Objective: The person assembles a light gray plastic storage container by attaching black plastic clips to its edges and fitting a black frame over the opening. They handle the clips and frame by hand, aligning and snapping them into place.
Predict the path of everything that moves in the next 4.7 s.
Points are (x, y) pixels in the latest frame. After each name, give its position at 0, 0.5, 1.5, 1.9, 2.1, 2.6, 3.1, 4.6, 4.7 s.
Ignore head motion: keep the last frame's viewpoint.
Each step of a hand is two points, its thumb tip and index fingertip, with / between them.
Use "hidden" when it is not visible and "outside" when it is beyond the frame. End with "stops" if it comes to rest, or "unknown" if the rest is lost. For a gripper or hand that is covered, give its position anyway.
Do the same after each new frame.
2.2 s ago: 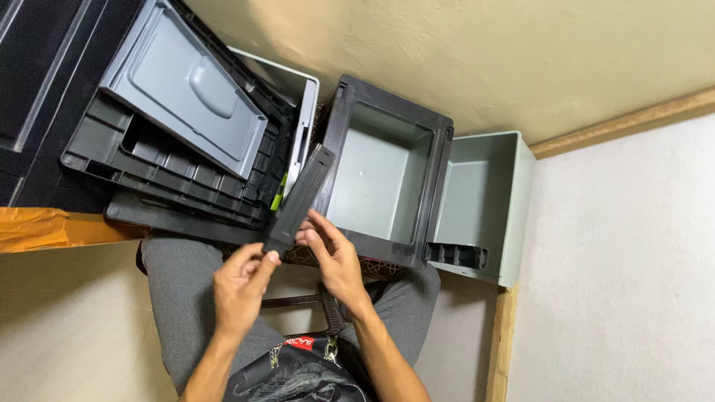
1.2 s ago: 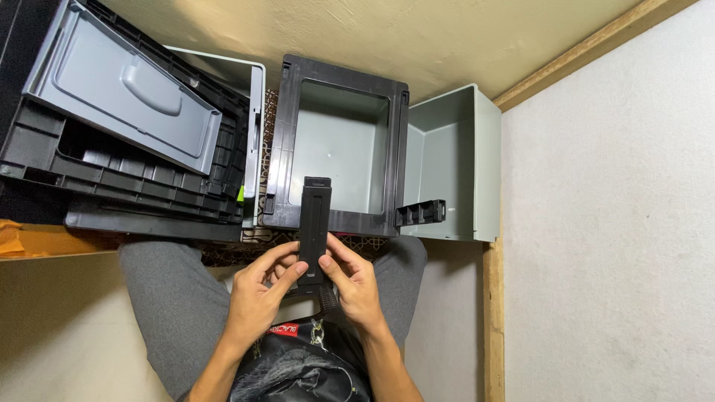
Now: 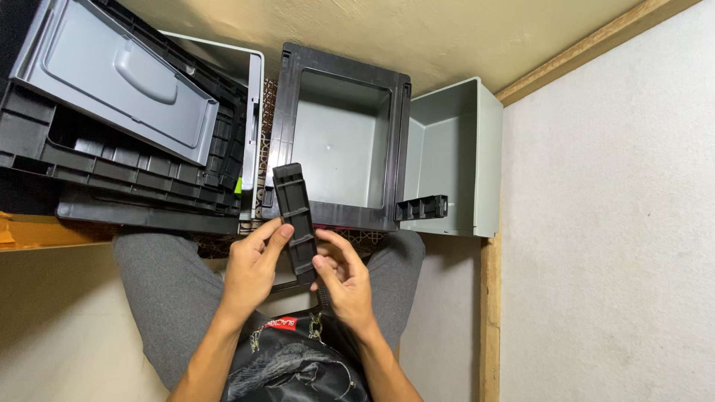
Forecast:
black ribbed plastic clip post: (296, 223) (300, 225) (236, 182) (246, 182) (250, 181) (257, 183) (262, 185) stops
left hand: (290, 230)/(296, 221) (289, 228)/(295, 222) (197, 170)/(233, 163) (223, 179)/(246, 166) (231, 181)/(250, 167) (253, 187)/(264, 172) (260, 193)/(271, 179) (259, 213)/(249, 192) (272, 222)/(252, 197)
right hand: (316, 259)/(318, 233) (313, 265)/(315, 240) (302, 194)/(303, 186) (294, 195)/(296, 189) (294, 195)/(296, 190) (293, 194)/(295, 192) (293, 194)/(295, 192) (303, 232)/(313, 193) (305, 229)/(312, 192)

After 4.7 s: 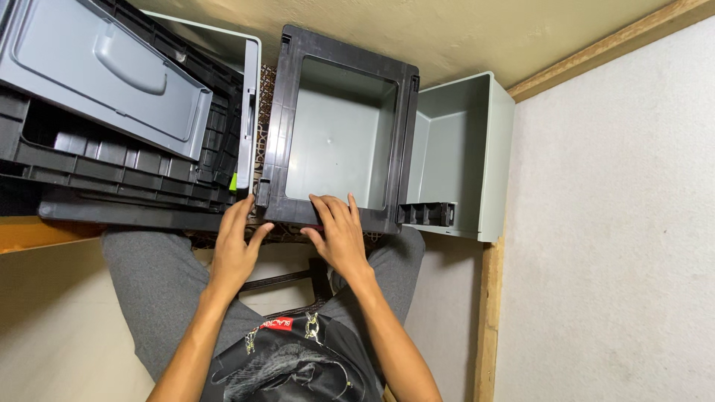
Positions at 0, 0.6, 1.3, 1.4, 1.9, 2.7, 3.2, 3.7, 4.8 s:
black ribbed plastic clip post: hidden hidden hidden hidden hidden (216, 181) (214, 170) (201, 168) (270, 230)
left hand: (269, 224)/(249, 196) (266, 224)/(255, 200) (248, 224)/(235, 202) (236, 223)/(224, 205) (204, 210)/(206, 198) (191, 188)/(203, 177) (190, 187)/(204, 182) (212, 204)/(213, 205) (254, 299)/(247, 259)
right hand: (304, 232)/(313, 195) (303, 229)/(311, 198) (286, 231)/(294, 207) (274, 238)/(277, 217) (226, 230)/(222, 209) (224, 189)/(223, 179) (222, 198)/(224, 182) (213, 226)/(211, 200) (277, 286)/(283, 247)

